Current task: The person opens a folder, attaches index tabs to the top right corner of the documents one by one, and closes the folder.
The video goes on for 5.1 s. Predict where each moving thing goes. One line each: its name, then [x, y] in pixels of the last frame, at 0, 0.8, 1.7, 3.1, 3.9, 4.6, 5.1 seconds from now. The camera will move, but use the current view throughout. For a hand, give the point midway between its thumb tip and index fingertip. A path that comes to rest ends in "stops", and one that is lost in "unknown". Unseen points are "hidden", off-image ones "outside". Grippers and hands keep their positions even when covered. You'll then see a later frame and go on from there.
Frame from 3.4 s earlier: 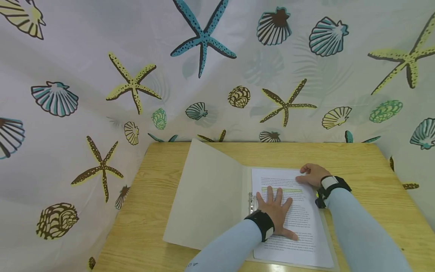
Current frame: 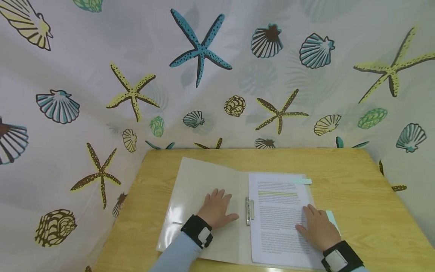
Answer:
light blue index tab: [303, 181] [303, 181] [303, 181] [303, 181] [303, 177] [298, 173] [292, 160]
left hand: [235, 202] [220, 214] [222, 217] unknown
right hand: [298, 213] [300, 214] [301, 214] [300, 211] [314, 209] [298, 209] [287, 210]

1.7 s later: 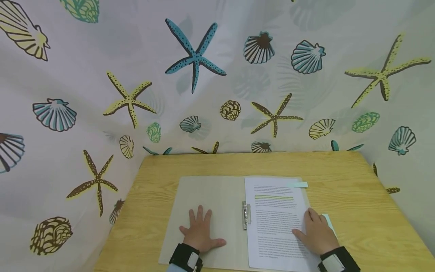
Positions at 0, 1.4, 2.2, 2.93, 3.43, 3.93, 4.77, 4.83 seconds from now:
beige folder: [207, 208] hidden [205, 206] [202, 201] [202, 200] [195, 202] [189, 207] [188, 208]
page with yellow highlighting: [278, 221] [278, 220] [280, 220] [276, 222] [275, 215] [251, 210] [231, 216] [231, 216]
light blue index tab: [300, 184] [300, 184] [299, 180] [293, 177] [287, 164] [250, 160] [208, 175] [206, 175]
right hand: [297, 217] [296, 215] [309, 212] [294, 213] [283, 213] [253, 217] [243, 230] [242, 230]

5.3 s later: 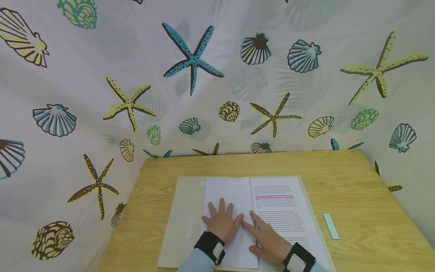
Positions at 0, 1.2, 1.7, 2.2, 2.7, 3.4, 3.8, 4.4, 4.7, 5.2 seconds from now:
light blue index tab: [203, 184] [209, 175] stops
pad of light blue index tabs: [331, 226] [331, 222] [330, 223] [330, 223] [329, 222] [303, 212] [282, 225] [272, 225] [269, 222] [269, 221]
left hand: [237, 206] [240, 209] [242, 209] [246, 210] [247, 211] [258, 210] [266, 211] [266, 217] stops
right hand: [245, 229] [323, 213] [325, 217] [325, 219] [326, 220] [300, 211] [278, 221] [268, 220] [276, 212] [276, 212]

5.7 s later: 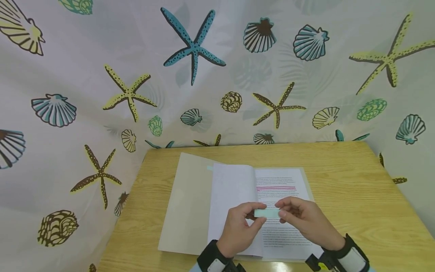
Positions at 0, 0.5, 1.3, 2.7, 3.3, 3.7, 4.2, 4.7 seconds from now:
pad of light blue index tabs: [268, 214] [267, 215] [273, 211] [275, 205] [281, 197] [311, 195] [332, 206] [336, 208]
light blue index tab: hidden hidden [263, 209] [270, 212] [266, 211] [259, 213] [257, 217] [256, 218]
left hand: [265, 208] [270, 210] [267, 207] [268, 208] [266, 212] [259, 214] [257, 218] [256, 220]
right hand: [275, 205] [274, 205] [273, 205] [274, 202] [283, 195] [311, 191] [337, 196] [340, 208]

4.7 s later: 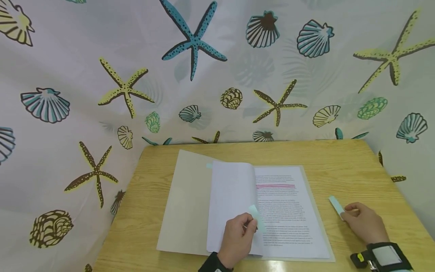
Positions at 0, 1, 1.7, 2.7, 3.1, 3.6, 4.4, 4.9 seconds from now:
pad of light blue index tabs: [337, 207] [330, 213] [333, 216] stops
light blue index tab: [257, 217] [257, 219] [266, 216] [272, 220] [274, 219] [280, 219] [301, 198] [302, 189]
left hand: [257, 219] [257, 221] [266, 219] [274, 215] [273, 215] [277, 216] [279, 211] [281, 209]
right hand: [340, 207] [331, 217] [293, 209] [276, 217] [280, 217] [279, 208] [301, 195] [301, 186]

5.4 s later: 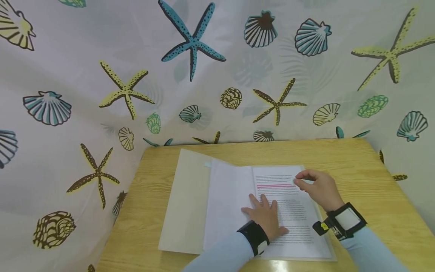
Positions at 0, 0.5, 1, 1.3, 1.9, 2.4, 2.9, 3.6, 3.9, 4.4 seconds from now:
light blue index tab: [298, 181] [298, 175] [294, 174] stops
right hand: [292, 177] [292, 171] [291, 169] stops

